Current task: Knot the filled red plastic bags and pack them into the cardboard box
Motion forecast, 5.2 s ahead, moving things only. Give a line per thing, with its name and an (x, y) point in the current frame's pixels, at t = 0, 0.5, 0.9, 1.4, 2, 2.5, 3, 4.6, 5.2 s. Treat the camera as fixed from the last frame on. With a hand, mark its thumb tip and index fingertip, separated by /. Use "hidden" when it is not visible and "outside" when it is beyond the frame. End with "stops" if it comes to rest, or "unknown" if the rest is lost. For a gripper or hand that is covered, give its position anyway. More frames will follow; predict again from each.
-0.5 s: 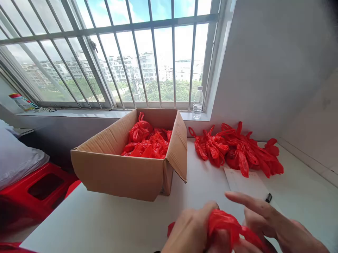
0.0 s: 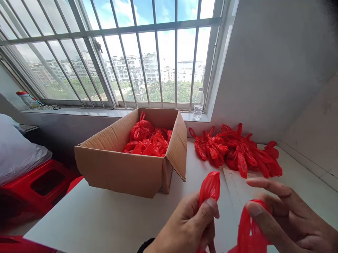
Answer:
filled red plastic bag: (243, 235) (220, 214) (216, 225) (211, 223) (217, 232) (210, 225) (217, 234) (146, 129) (149, 128)
left hand: (221, 205)/(222, 220) (247, 228)/(228, 252) (214, 193)/(221, 210) (206, 187)/(210, 194) (202, 207)/(213, 201) (182, 212)/(188, 192) (195, 230)/(202, 220) (149, 138)/(149, 135) (164, 109)/(163, 108)

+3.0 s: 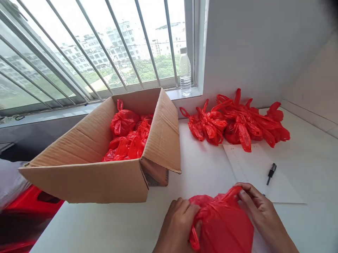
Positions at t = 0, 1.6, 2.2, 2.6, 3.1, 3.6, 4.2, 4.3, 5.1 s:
filled red plastic bag: (222, 225) (126, 121) stops
filled red plastic bag: (196, 128) (196, 128) (196, 128) (196, 128) (195, 127) (200, 187) (206, 196) (209, 198) (213, 208)
left hand: (197, 225)/(204, 212) (133, 132)/(133, 127) (130, 90)/(132, 90) (240, 170)/(244, 159) (202, 136)/(202, 136) (240, 226)/(244, 211) (202, 211)/(207, 202) (204, 210)/(209, 203) (204, 203)/(205, 207)

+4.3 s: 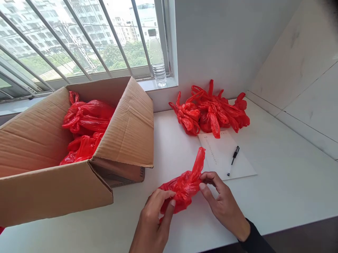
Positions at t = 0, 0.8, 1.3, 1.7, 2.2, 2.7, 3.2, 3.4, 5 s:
filled red plastic bag: (181, 190) (181, 200) (182, 198) (182, 197) (184, 199) (182, 202) (178, 203) (177, 202) (165, 224)
left hand: (175, 203)/(180, 195) (173, 197)/(176, 200) (173, 200)/(177, 208) (174, 200)/(178, 208) (177, 209)/(177, 192) (170, 205)/(174, 202) (160, 200)/(160, 200) (162, 200)/(160, 194) unknown
right hand: (201, 184)/(199, 180) (199, 186)/(196, 179) (197, 187)/(199, 191) (193, 199)/(195, 200) (201, 195)/(199, 187) (201, 191)/(200, 197) (203, 187)/(203, 193) (201, 187)/(201, 189) (224, 201)/(228, 207)

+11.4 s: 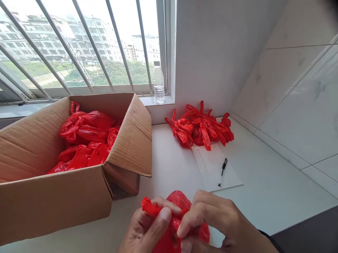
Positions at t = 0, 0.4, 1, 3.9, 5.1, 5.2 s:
filled red plastic bag: (180, 221) (179, 236) (184, 239) (111, 129) (109, 122) (109, 122)
right hand: (184, 243)/(180, 236) (182, 204)/(171, 210) (181, 208)/(173, 223) unknown

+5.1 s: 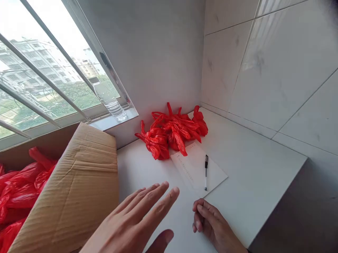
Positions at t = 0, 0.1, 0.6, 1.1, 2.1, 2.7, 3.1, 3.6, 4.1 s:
filled red plastic bag: (157, 143) (157, 143) (157, 143) (156, 148) (158, 219) (166, 228) (164, 237) (167, 242) (166, 252)
filled red plastic bag: (176, 138) (176, 138) (176, 138) (176, 138) (176, 138) (161, 139) (158, 154) stops
left hand: (164, 232)/(170, 192) (168, 185)/(171, 167) (160, 166)/(156, 155) (156, 177)/(154, 163) unknown
right hand: (199, 203)/(193, 211) (198, 204)/(193, 212) (199, 207)/(192, 215) (198, 211)/(192, 218) (171, 228)/(162, 224) (160, 151)/(163, 145) (170, 218)/(168, 211) outside/(195, 249) (191, 221)/(195, 220)

